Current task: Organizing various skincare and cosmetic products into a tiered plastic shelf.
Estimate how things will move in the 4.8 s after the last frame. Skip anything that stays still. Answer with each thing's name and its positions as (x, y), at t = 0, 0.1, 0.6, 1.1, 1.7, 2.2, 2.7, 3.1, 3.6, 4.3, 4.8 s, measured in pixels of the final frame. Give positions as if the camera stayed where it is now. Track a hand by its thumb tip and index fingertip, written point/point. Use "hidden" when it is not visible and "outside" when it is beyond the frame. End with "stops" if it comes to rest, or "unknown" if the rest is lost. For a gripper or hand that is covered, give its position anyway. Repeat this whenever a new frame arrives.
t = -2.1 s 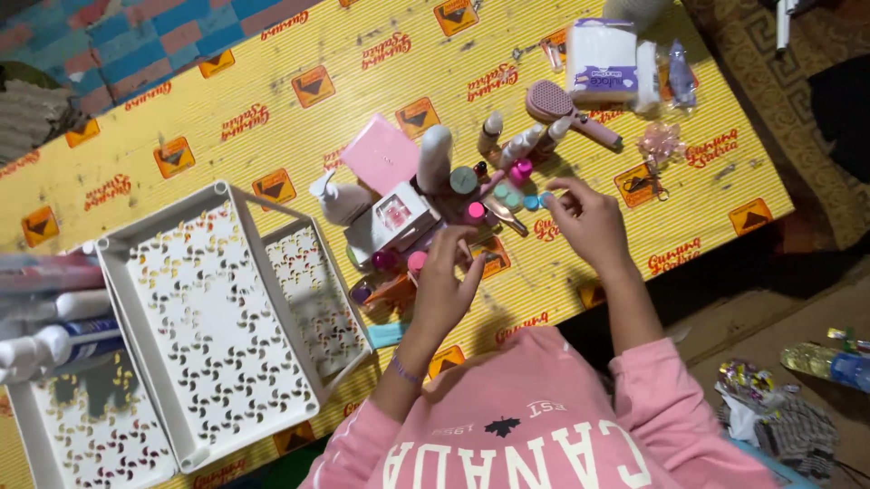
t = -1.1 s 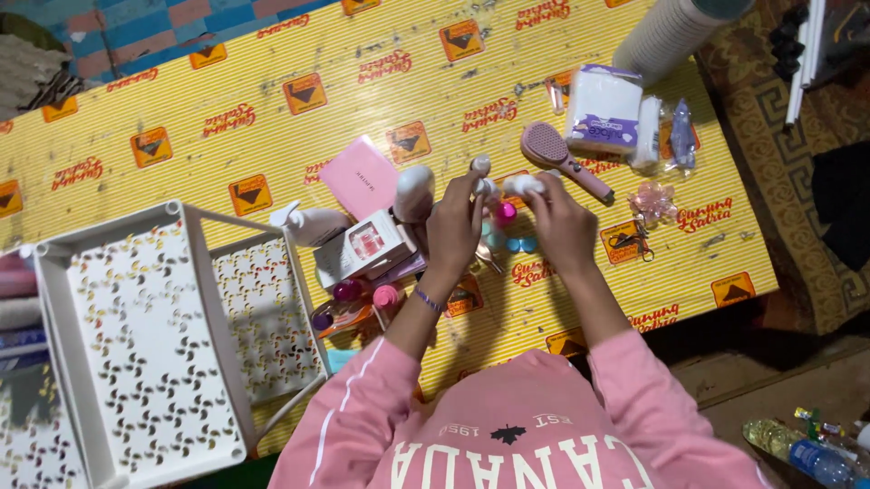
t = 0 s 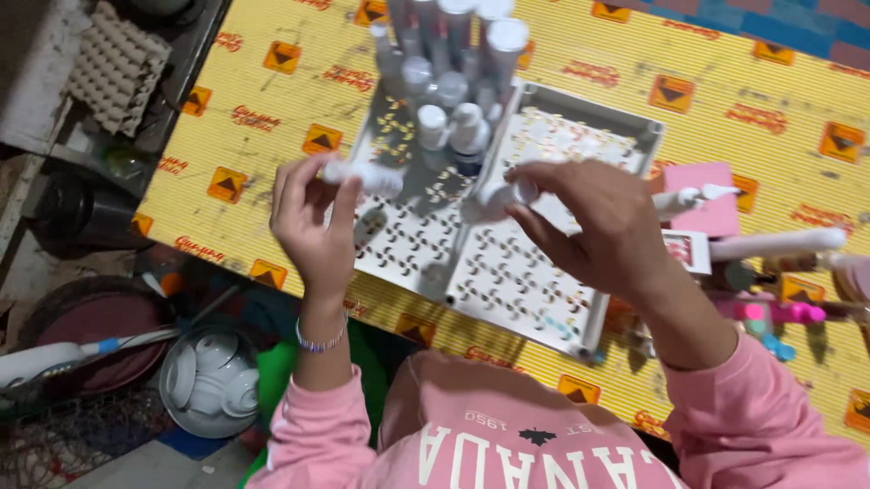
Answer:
small white spray bottle: (364, 177) (341, 139) (323, 113) (346, 109) (371, 103) stops
small white spray bottle: (496, 200) (434, 163) (368, 99) (368, 94) (390, 81) stops
dark tinted spray bottle with white top: (809, 259) (809, 259) (809, 259) (809, 259) (809, 259) (809, 259) (809, 259) (832, 259) (811, 259) (691, 310) (397, 184)
dark tinted spray bottle with white top: (857, 304) (857, 304) (857, 304) (857, 304) (857, 304) (857, 304) (857, 304) (867, 306) outside outside (508, 205)
left hand: (357, 172)/(334, 154) (332, 139)/(310, 112) (316, 102)/(299, 79) (346, 116)/(324, 81) (374, 126)/(332, 74) (729, 395)/(752, 366) (798, 391)/(816, 372) (856, 290)/outside (834, 274)/(852, 253) (765, 360)/(764, 341) (411, 196)/(395, 163)
right hand: (514, 196)/(519, 176) (453, 164)/(448, 128) (361, 85)/(361, 61) (357, 79)/(364, 71) (501, 130)/(490, 90) (772, 350)/(784, 333) (852, 375)/(866, 365) (869, 315)/outside outside outside (516, 229)/(526, 187)

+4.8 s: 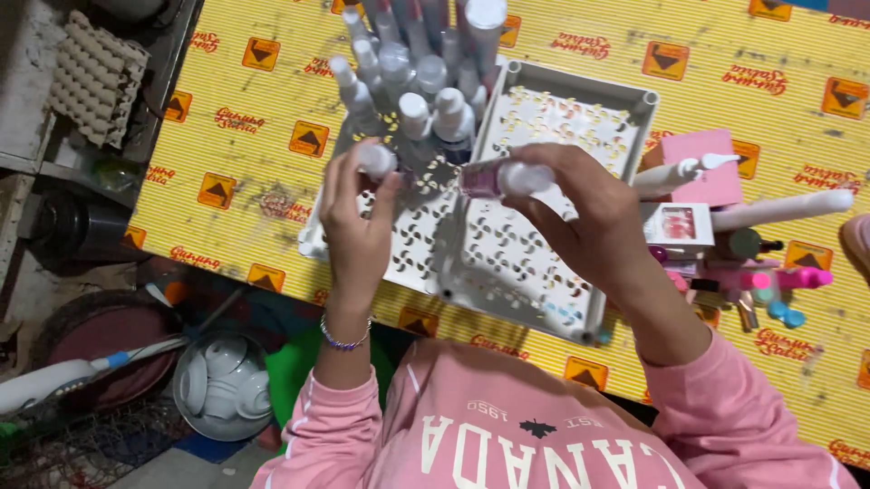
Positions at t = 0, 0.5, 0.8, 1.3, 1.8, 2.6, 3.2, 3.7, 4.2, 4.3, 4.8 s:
dark tinted spray bottle with white top: (385, 166) (405, 149) (409, 155) (420, 152) stops
dark tinted spray bottle with white top: (503, 178) (448, 159) (447, 159) (462, 156) stops
clear bottle with pink cap: (745, 281) (745, 281) (745, 281) (745, 281) (745, 281) (759, 273) (766, 270) (808, 296) (415, 217) (403, 207) (409, 199)
bright magenta spray bottle: (802, 278) (802, 278) (802, 278) (802, 278) (802, 278) (804, 267) (805, 270) (857, 278) (543, 227) (495, 218) (452, 217)
left hand: (399, 175)/(378, 142) (408, 155)/(386, 117) (410, 162)/(388, 126) (426, 173)/(375, 131) (735, 339)/(753, 310) (765, 290)/(787, 265) (778, 280)/(790, 266) (807, 316)/(851, 275) (427, 222)/(406, 191) (413, 212)/(395, 179) (414, 210)/(398, 173)
right hand: (513, 201)/(520, 154) (437, 159)/(441, 126) (436, 160)/(443, 120) (551, 184)/(561, 152) (824, 317)/(830, 306) (849, 292)/(859, 267) (825, 279)/(841, 261) outside (546, 247)/(556, 208) (495, 235)/(498, 201) (448, 224)/(455, 190)

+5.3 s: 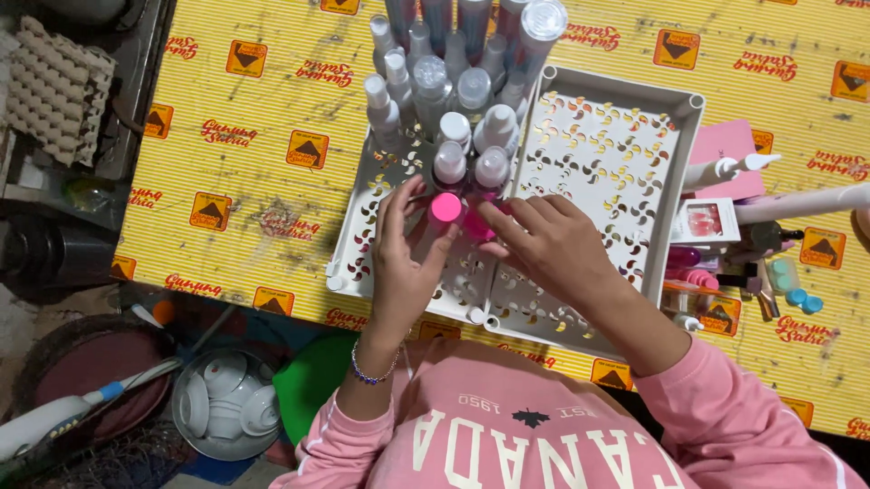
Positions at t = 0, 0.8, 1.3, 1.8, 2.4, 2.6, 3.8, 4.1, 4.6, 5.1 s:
clear bottle with pink cap: (444, 212) (451, 236) stops
bright magenta spray bottle: (483, 220) (489, 242) stops
orange bottle with purple domed cap: (682, 258) (682, 258) (702, 249) (648, 241) (782, 295) (570, 344) (369, 210) (383, 196) (382, 169) (377, 146)
coral pink bottle: (697, 280) (697, 280) (697, 280) (692, 270) outside outside (408, 168) (412, 172) (416, 178) (418, 141)
left hand: (453, 226)/(416, 172) (820, 363)/(857, 325) (724, 261)/(716, 237) (659, 263)/(670, 236) (843, 336)/(829, 273) (640, 384)/(547, 327) (388, 221)/(336, 191) (393, 221)/(349, 176) (375, 214)/(347, 145) (393, 189)/(318, 123)
right hand: (484, 238)/(480, 201) outside (761, 306)/(771, 278) (691, 288)/(701, 255) (852, 299)/outside outside (432, 189)/(396, 139) (420, 189)/(429, 150) (419, 186)/(437, 147) (463, 147)/(451, 88)

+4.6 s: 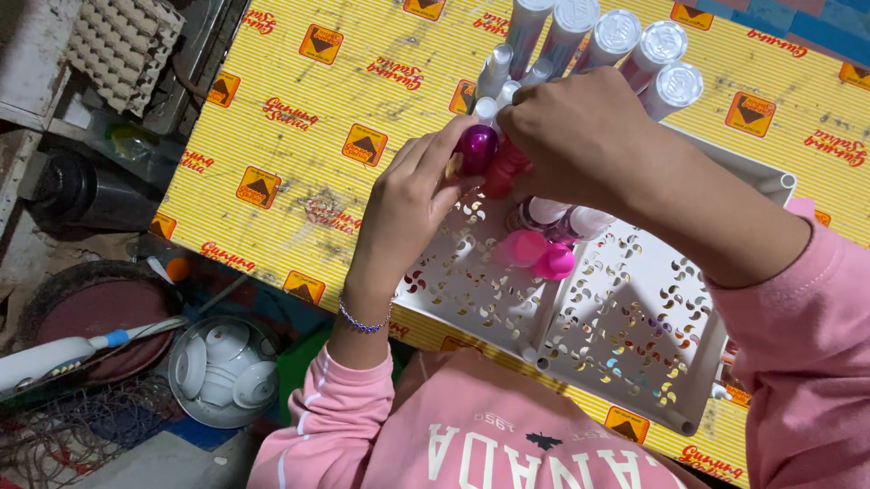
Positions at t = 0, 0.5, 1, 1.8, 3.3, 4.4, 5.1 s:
coral pink bottle: (506, 166) (519, 139) stops
light blue tube: (636, 350) (636, 350) (636, 350) (680, 383) (719, 371) (693, 359) (756, 395)
tiny bottle with white cap: (697, 362) (697, 362) (697, 362) (697, 362) (736, 380) (746, 376) (750, 379)
left hand: (464, 190)/(469, 115) (490, 170)/(446, 87) (718, 323)/(742, 297) (798, 384)/(835, 374) (770, 393)/(788, 387) (670, 372)/(710, 362) (655, 332)/(667, 303)
right hand: (511, 173)/(539, 139) (587, 141)/(590, 81) outside (783, 409)/(774, 381) (738, 392)/(737, 370) (743, 387)/(745, 364) (755, 384)/(773, 373)

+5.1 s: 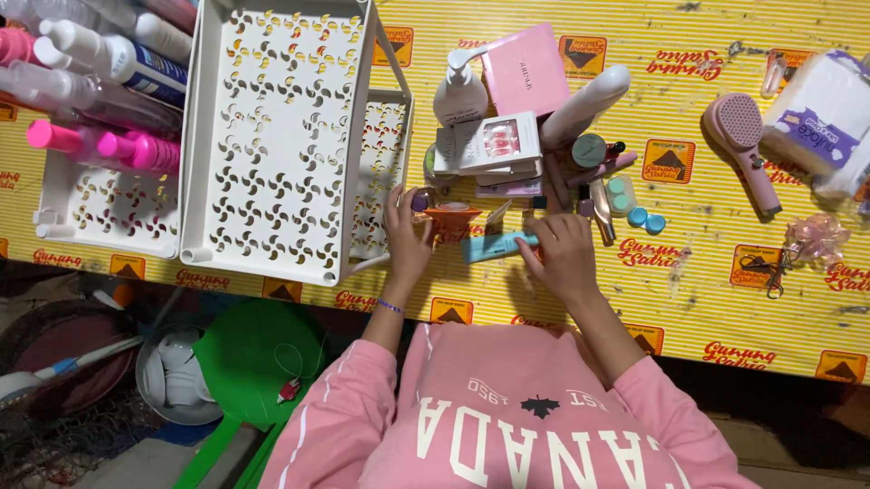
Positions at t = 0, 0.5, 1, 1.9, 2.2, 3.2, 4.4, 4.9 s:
glass perfume bottle with purple cap: (420, 202) (416, 207) (347, 294) (50, 173) (64, 163) hidden (34, 157) (57, 160)
orange squeeze tube: (450, 217) (449, 220) (516, 197) (107, 230) (98, 221) outside (43, 195) (41, 173)
left hand: (428, 221)/(415, 187) (427, 221)/(405, 189) (371, 302)/(324, 274) (80, 202)/(27, 142) (94, 198)/(24, 134) (7, 215)/outside (34, 210)/outside (31, 194)/outside
right hand: (519, 240)/(527, 222) (466, 222)/(460, 213) (549, 226)/(553, 224) (68, 243)/(39, 230) (59, 232)/(30, 218) outside (15, 136)/(19, 126) (45, 154)/(45, 124)

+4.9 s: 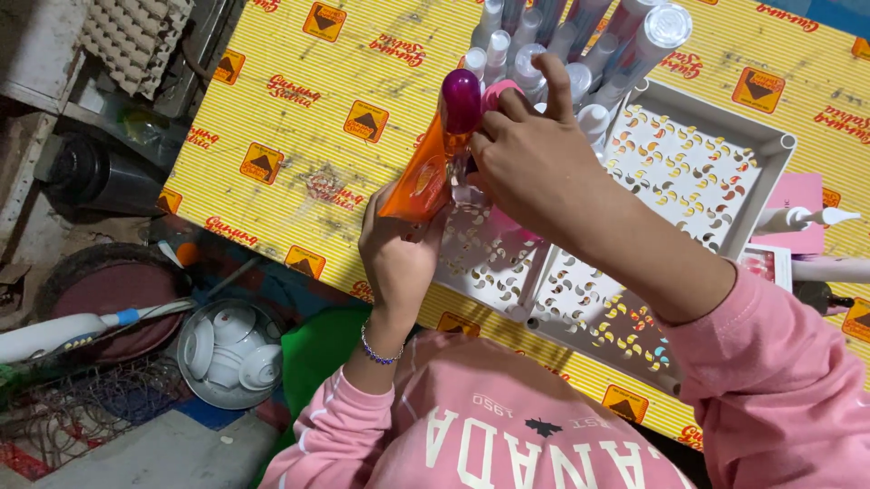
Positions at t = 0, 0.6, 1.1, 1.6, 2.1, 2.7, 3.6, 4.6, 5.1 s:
glass perfume bottle with purple cap: (466, 177) (467, 177) (466, 187) (468, 188) (465, 194) (481, 161) stops
orange squeeze tube: (421, 177) (427, 185) (415, 197) (428, 171) (417, 184) (429, 172) (429, 171) (418, 164) (418, 164)
left hand: (449, 208)/(418, 182) (449, 214)/(418, 180) (445, 218)/(411, 192) (451, 207)/(418, 177) (441, 220)/(407, 190) (457, 208)/(412, 174) (453, 212)/(421, 121) (496, 254)/(407, 229) (855, 428)/outside
right hand: (472, 171)/(490, 143) (475, 160)/(494, 142) (478, 160)/(474, 162) (483, 152)/(481, 152) (471, 146)/(475, 147) (510, 198)/(501, 175) (509, 235)/(489, 229) (707, 306)/(696, 277) outside

